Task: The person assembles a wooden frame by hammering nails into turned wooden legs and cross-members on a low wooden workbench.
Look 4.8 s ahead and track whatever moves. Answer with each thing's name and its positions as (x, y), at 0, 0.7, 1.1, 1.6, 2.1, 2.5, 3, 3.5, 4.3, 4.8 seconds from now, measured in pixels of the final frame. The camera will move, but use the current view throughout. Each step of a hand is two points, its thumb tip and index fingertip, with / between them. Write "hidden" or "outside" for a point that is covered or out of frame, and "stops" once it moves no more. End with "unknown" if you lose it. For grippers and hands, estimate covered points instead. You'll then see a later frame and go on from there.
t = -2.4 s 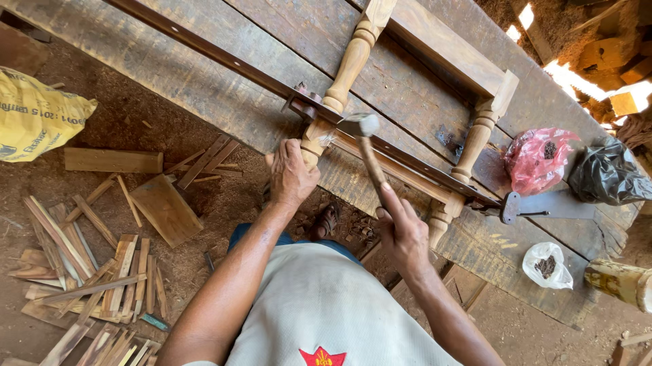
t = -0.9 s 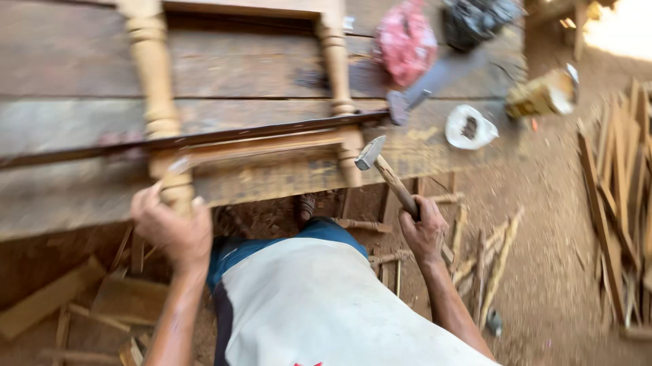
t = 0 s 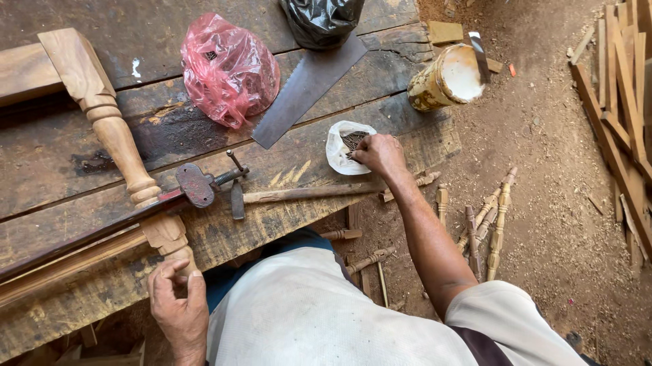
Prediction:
wooden-handled hammer: (311, 192) (311, 192) (311, 192) (299, 180) (312, 205) (290, 197) (247, 196) (218, 202) (222, 192) (209, 192)
wooden frame with turned legs: (51, 178) (51, 178) (51, 178) (51, 178) (51, 178) (51, 178) (51, 178) (51, 178) (51, 178) (40, 194)
small metal nail: (349, 155) (338, 168) (281, 225) (206, 236) (126, 228) (130, 228) (135, 226) hidden hidden hidden
left hand: (196, 273)/(185, 263) (250, 235)/(250, 222) (270, 226)/(278, 216) (207, 242)/(207, 236) (125, 232)/(122, 230) (131, 231)/(128, 228) (135, 231)/(130, 226) (140, 229)/(134, 225) (146, 226)/(141, 223) (168, 235)/(134, 244)
right hand: (355, 152)/(360, 150) (342, 171)/(340, 166) (283, 223)/(287, 217) (291, 204)/(289, 181) (307, 236)/(309, 223) (292, 241)/(291, 223) (266, 235)/(247, 212) (242, 241)/(211, 228) (247, 232)/(221, 220) (231, 243)/(199, 234)

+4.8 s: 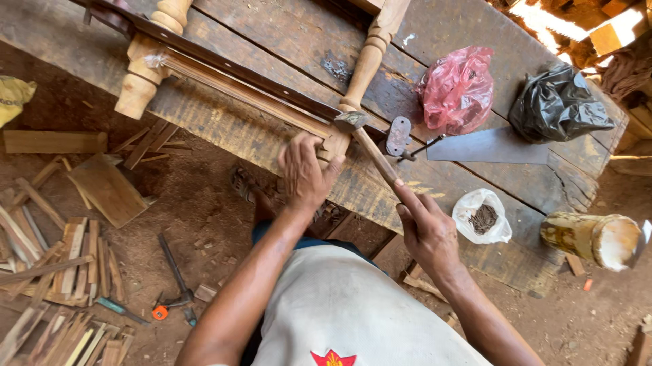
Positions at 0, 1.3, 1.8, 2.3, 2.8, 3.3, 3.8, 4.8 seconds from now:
wooden-handled hammer: (377, 158) (366, 168) (374, 164) (392, 178) (366, 174) (370, 164) (388, 178) (367, 187)
left hand: (338, 158)/(316, 143) (334, 176)/(314, 159) stops
right hand: (398, 207)/(395, 182) (392, 210)/(388, 187) (395, 211)/(391, 190) (402, 217)/(403, 196) (394, 208)/(392, 186) (390, 209)/(385, 188) (397, 216)/(397, 196) (381, 221)/(381, 202)

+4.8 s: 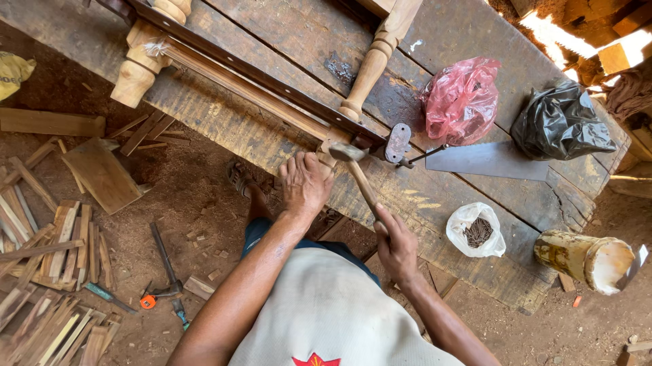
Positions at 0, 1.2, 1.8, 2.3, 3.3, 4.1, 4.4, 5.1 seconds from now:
wooden-handled hammer: (365, 189) (339, 192) (345, 168) (354, 178) (375, 198) (369, 185) (352, 184) (430, 197)
wooden frame with turned legs: (273, 51) (296, 17) (297, 9) (301, 6) (302, 8) (302, 11) (298, 15) (305, 29)
long metal bar clamp: (265, 77) (254, 54) (251, 48) (247, 47) (248, 47) (246, 46) (241, 50) (258, 42)
left hand: (332, 177)/(314, 156) (308, 119)/(315, 99) (307, 117)/(315, 96) (306, 117)/(316, 95) (306, 120)/(314, 96) (304, 122)/(311, 98) (305, 120)/(312, 97) (348, 107)/(357, 74)
right hand: (376, 224)/(378, 204) (321, 211)/(344, 200) (323, 208)/(342, 190) (322, 214)/(344, 201) (327, 222)/(351, 216) (327, 216)/(353, 208) (321, 216)/(346, 196) (421, 206)/(439, 205)

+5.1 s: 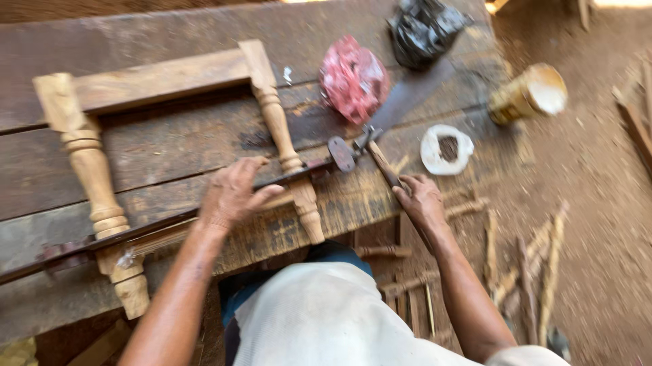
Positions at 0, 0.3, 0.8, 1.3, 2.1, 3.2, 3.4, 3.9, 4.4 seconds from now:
wooden-handled hammer: (392, 180) (411, 207) stops
wooden frame with turned legs: (183, 163) (183, 163) (183, 163) (183, 163) (183, 163) (183, 163) (183, 163) (199, 159) (227, 36)
long metal bar clamp: (183, 217) (179, 233) (191, 222) (176, 234) (165, 247) (174, 228) (177, 217) (130, 222) (128, 269)
left hand: (283, 191)/(266, 163) (365, 186)/(347, 141) (347, 182)/(340, 142) (361, 179)/(342, 144) (384, 186)/(357, 144) (371, 191)/(349, 150) (351, 177)/(336, 142) (359, 162)/(338, 128) (355, 179)/(343, 149)
right hand: (393, 190)/(403, 177) (361, 153)/(358, 149) (366, 172)/(379, 181) (378, 161)/(382, 145) (374, 134)/(373, 137) (308, 102)/(310, 97) (245, 76)/(243, 66) (212, 100)/(177, 58) outside

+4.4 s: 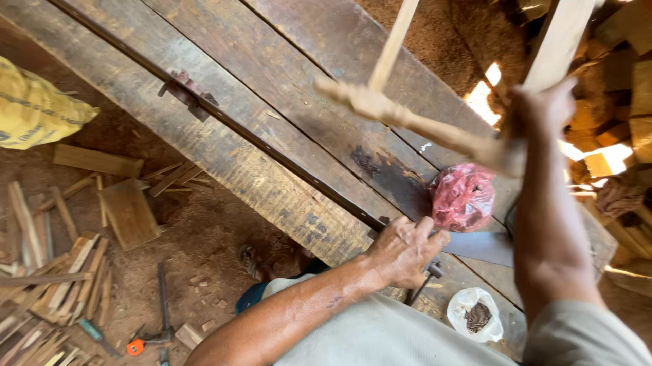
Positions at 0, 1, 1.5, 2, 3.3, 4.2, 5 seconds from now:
wooden frame with turned legs: (458, 81) (351, 98) (334, 152) (347, 144) (350, 139) (355, 147) (375, 140)
long metal bar clamp: (250, 135) (247, 161) (262, 142) (288, 137) (310, 151) (297, 152) (320, 168)
left hand: (424, 266)/(444, 239) (379, 299)/(406, 256) (404, 278)/(428, 251) (439, 268)/(450, 241) (338, 234)/(339, 229) (340, 234)/(342, 230) (383, 223)/(389, 223)
right hand: (512, 90)/(560, 83) (378, 183)/(369, 145) (319, 204)/(310, 190) (456, 218)/(430, 216) (442, 263)/(459, 253) (432, 272)/(455, 264) (433, 298)/(444, 290)

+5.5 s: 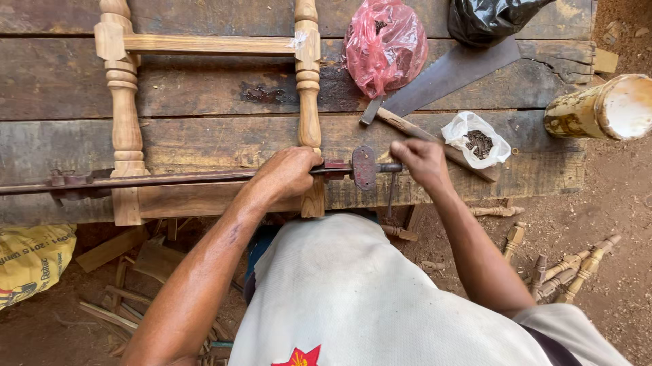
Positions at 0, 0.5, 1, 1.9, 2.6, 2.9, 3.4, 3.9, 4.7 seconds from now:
wooden-handled hammer: (423, 135) (423, 135) (423, 135) (423, 135) (423, 135) (423, 135) (423, 135) (405, 118) (467, 175)
wooden frame with turned legs: (216, 117) (216, 117) (216, 117) (226, 122) (209, 131) (201, 131) (182, 125) stops
long metal bar clamp: (204, 177) (203, 178) (166, 173) (178, 179) (187, 178) (192, 180) (176, 178) (192, 178) (190, 173)
left hand: (300, 175)/(318, 169) (307, 174)/(321, 166) (212, 153)/(214, 149) (163, 199)/(106, 200) (185, 218)/(135, 200) (183, 218)/(131, 203) (171, 217)/(131, 200) (81, 193)/(77, 185) (290, 151)/(295, 144)
right hand: (396, 143)/(395, 149) (403, 180)/(401, 190) (398, 179)/(403, 161) (360, 175)/(388, 156) (333, 213)/(325, 160) (328, 215)/(323, 155) (332, 206)/(321, 149) (414, 116)/(416, 99) (442, 156)/(453, 150)

